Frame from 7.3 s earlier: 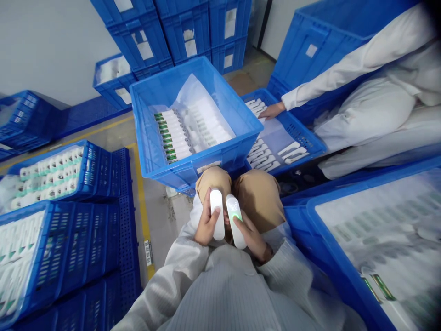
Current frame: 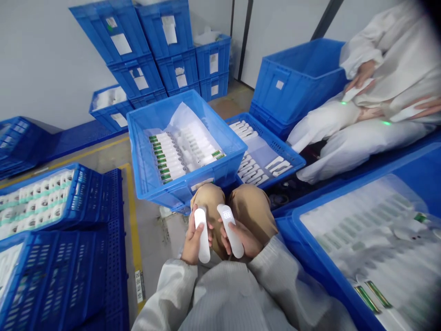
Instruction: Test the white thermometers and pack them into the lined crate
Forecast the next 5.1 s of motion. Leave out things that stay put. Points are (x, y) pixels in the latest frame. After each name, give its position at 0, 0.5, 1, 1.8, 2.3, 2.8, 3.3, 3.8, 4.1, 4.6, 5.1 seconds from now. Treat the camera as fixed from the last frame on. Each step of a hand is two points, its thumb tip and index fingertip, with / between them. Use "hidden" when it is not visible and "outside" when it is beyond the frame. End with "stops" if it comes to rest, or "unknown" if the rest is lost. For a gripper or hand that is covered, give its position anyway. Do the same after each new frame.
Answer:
white thermometer: (202, 235) (199, 236) (207, 236) (202, 235) (207, 236) (208, 235) (209, 235) (202, 229) (197, 228) (200, 227) (217, 227)
white thermometer: (231, 231) (230, 230) (226, 231) (226, 226) (224, 226) (225, 225) (228, 224) (223, 235) (217, 229) (218, 220) (224, 215)
left hand: (204, 221)/(195, 207) (202, 223)/(195, 208) (211, 224)/(201, 209) (196, 218)/(210, 217) (201, 221)/(214, 217) (202, 222)/(213, 214) (202, 224)/(211, 218) (213, 222)/(203, 208) (204, 217)/(198, 211) (194, 214)/(204, 212) (208, 219)/(218, 212)
right hand: (229, 221)/(219, 220) (227, 221)/(217, 223) (219, 225)/(215, 224) (226, 217)/(217, 223) (226, 218)/(220, 223) (226, 218)/(221, 224) (228, 215)/(220, 222) (223, 224)/(212, 233) (219, 233)/(223, 238) (225, 230)/(221, 215) (223, 232)/(215, 221)

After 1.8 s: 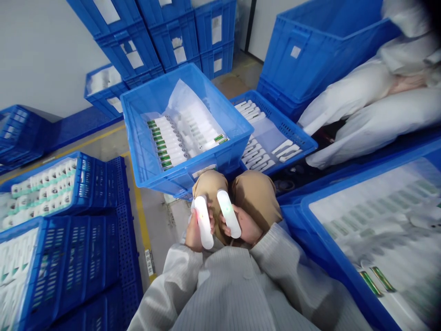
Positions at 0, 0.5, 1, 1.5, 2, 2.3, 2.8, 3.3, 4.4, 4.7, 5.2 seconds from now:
white thermometer: (204, 222) (209, 224) (209, 223) (211, 222) (204, 216) (198, 216) (202, 215) (219, 215) (215, 219) stops
white thermometer: (229, 213) (227, 213) (228, 212) (231, 211) (225, 223) (219, 216) (220, 208) (226, 203) (232, 215) stops
left hand: (198, 206)/(212, 204) (202, 209)/(216, 205) (203, 210)/(216, 201) (203, 212)/(213, 206) (215, 211)/(205, 196) (205, 205)/(200, 198) (195, 202)/(206, 200) (210, 208)/(220, 199) (218, 214)/(205, 195) stops
right hand: (229, 205)/(220, 210) (229, 206)/(223, 211) (229, 206)/(223, 212) (231, 203)/(222, 209) (225, 212)/(215, 220) (222, 220)/(225, 225) (227, 218)/(223, 203) (226, 220)/(217, 209) (226, 211)/(225, 210) (228, 208)/(225, 205) (226, 209)/(224, 211)

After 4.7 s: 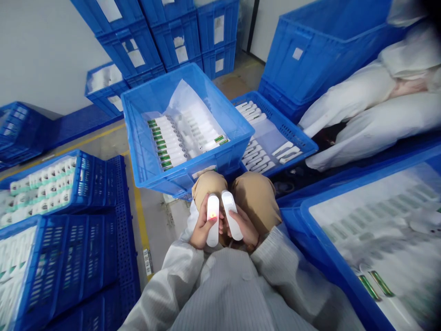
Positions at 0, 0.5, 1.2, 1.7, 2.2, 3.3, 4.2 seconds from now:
white thermometer: (213, 221) (212, 220) (212, 221) (212, 221) (212, 221) (199, 224) (207, 224)
left hand: (216, 215)/(205, 195) (215, 213)/(206, 195) (216, 213)/(207, 195) (216, 213)/(207, 195) (216, 213)/(207, 195) (201, 215)/(198, 202) (211, 214)/(202, 199)
right hand: (227, 209)/(224, 207) (225, 211)/(223, 212) (226, 210)/(223, 210) (226, 210)/(222, 211) (225, 212)/(222, 212) (230, 208)/(221, 214) (222, 212)/(218, 215)

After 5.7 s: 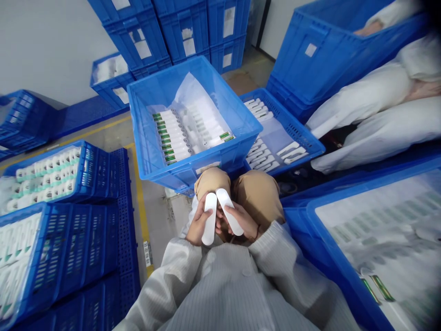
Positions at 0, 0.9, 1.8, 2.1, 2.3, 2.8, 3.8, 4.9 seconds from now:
left hand: (215, 208)/(208, 193) (214, 209)/(208, 194) (215, 209)/(208, 194) (197, 201)/(218, 208) (199, 200)/(216, 201) (203, 202)/(214, 198) (204, 204)/(211, 196) (212, 208)/(219, 211)
right hand: (223, 205)/(220, 208) (223, 205)/(220, 206) (222, 205)/(220, 210) (227, 204)/(221, 209) (231, 202)/(222, 203) (233, 201)/(228, 205) (235, 200)/(221, 201) (225, 206)/(216, 206)

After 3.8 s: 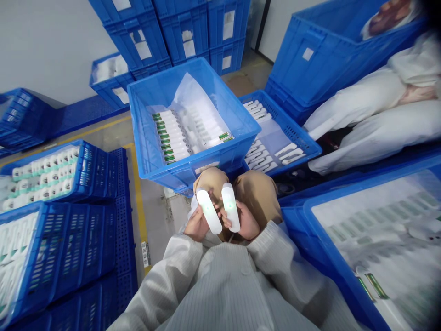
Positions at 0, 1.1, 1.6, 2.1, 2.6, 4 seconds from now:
white thermometer: (231, 208) (228, 212) (229, 212) (223, 207) (223, 205) (229, 199)
left hand: (203, 203)/(210, 196) (211, 207)/(218, 210) (212, 207)/(216, 204) (219, 203)/(208, 195) (216, 200)/(211, 201) (222, 205)/(221, 199)
right hand: (233, 200)/(220, 200) (224, 205)/(215, 206) (224, 210)/(221, 213) (224, 212)/(224, 214) (227, 215)/(231, 205) (233, 210)/(229, 208)

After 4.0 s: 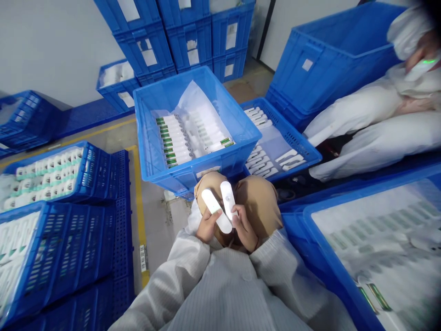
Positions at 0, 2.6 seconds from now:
white thermometer: (216, 211) (213, 136)
white thermometer: (229, 203) (217, 142)
left hand: (222, 209)/(222, 203) (217, 142)/(216, 140)

